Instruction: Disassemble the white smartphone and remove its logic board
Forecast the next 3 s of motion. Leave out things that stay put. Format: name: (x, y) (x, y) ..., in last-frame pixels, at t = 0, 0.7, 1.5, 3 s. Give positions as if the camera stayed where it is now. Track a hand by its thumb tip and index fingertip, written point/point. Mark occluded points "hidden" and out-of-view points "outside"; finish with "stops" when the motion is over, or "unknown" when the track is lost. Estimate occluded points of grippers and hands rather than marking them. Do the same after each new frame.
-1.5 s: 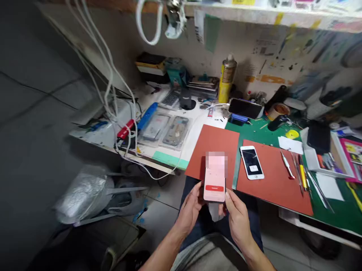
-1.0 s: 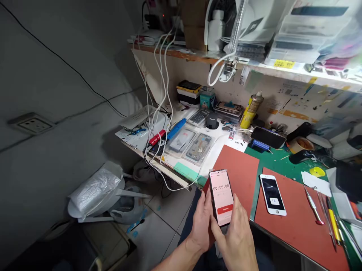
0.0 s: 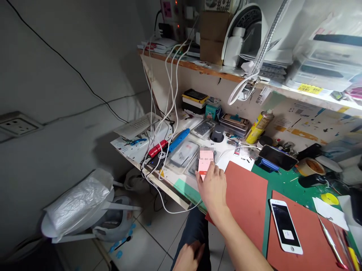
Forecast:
white smartphone: (286, 226) (284, 220) (257, 203) (246, 193)
right hand: (202, 173)/(211, 166) (283, 233)/(299, 240) (269, 220)/(256, 212) (254, 209)/(250, 203)

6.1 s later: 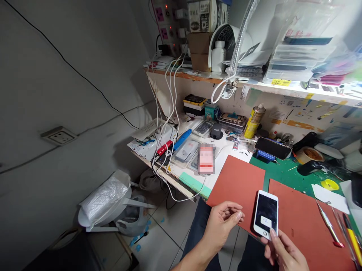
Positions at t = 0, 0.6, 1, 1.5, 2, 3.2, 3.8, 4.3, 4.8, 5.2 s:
white smartphone: (266, 215) (263, 203) (264, 201) (264, 201) (264, 201) (264, 201) (264, 201) (262, 201) (260, 219) (259, 225)
left hand: (243, 213)/(242, 210) (221, 206)/(227, 200) (219, 215)/(232, 205) (220, 217)/(231, 203) (221, 216)/(234, 206) (230, 223)/(229, 213) (240, 214)/(240, 209) (246, 209)/(242, 200) (254, 214)/(253, 213) (246, 209)/(249, 221)
right hand: (268, 231)/(262, 235) (271, 216)/(276, 221) (240, 217)/(232, 212) (242, 217)/(233, 214) (250, 222)/(240, 217) (267, 228)/(261, 230) (261, 213)/(274, 201) (264, 213)/(259, 208) (268, 243)/(256, 229) (267, 245)/(255, 235)

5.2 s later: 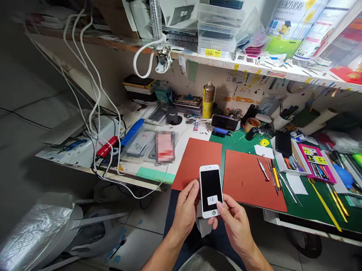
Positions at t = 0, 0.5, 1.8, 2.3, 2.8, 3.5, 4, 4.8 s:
white smartphone: (212, 190) (209, 200) (225, 169) stops
left hand: (199, 182)/(205, 191) (201, 189)/(204, 175) (167, 170)/(160, 161) (172, 157)/(157, 146) (167, 156)/(155, 144) (158, 140)/(162, 126) (145, 163)/(149, 147) (153, 163)/(153, 153)
right hand: (218, 203)/(211, 200) (214, 206)/(208, 212) (228, 178)/(227, 178) stops

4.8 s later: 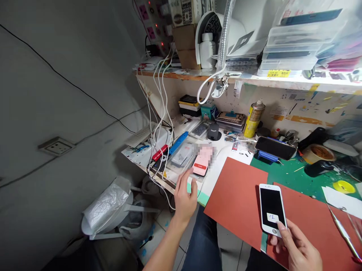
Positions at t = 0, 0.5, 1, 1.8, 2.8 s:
white smartphone: (273, 210) (274, 210) (272, 216) (273, 223) (278, 222)
left hand: (194, 180)/(196, 169) (255, 206)/(252, 199) (267, 206)/(261, 202) (274, 200)/(269, 195) (269, 203)/(262, 183)
right hand: (278, 226)/(274, 221) (284, 228)/(272, 219) (284, 237)/(269, 231) (276, 257)/(274, 241) (300, 250)/(286, 259)

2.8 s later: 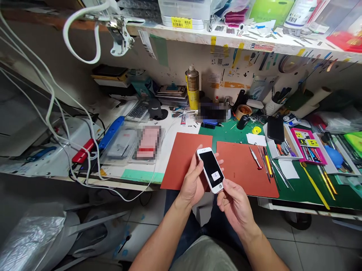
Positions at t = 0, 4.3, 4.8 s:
right hand: (223, 180)/(218, 190) outside unknown

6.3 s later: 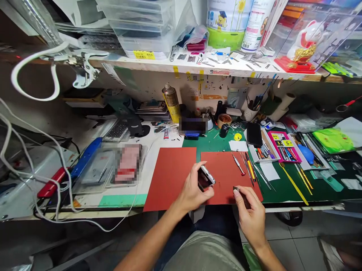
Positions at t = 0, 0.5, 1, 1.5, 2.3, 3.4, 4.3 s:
white smartphone: (206, 177) (221, 179) (226, 181) (225, 180) (226, 182) (222, 184) (222, 184)
left hand: (206, 187)/(205, 163) (223, 184)/(219, 166) (227, 184)/(224, 168) (228, 185)/(225, 168) (227, 188)/(228, 177) (223, 189)/(227, 189) (224, 189)/(228, 188)

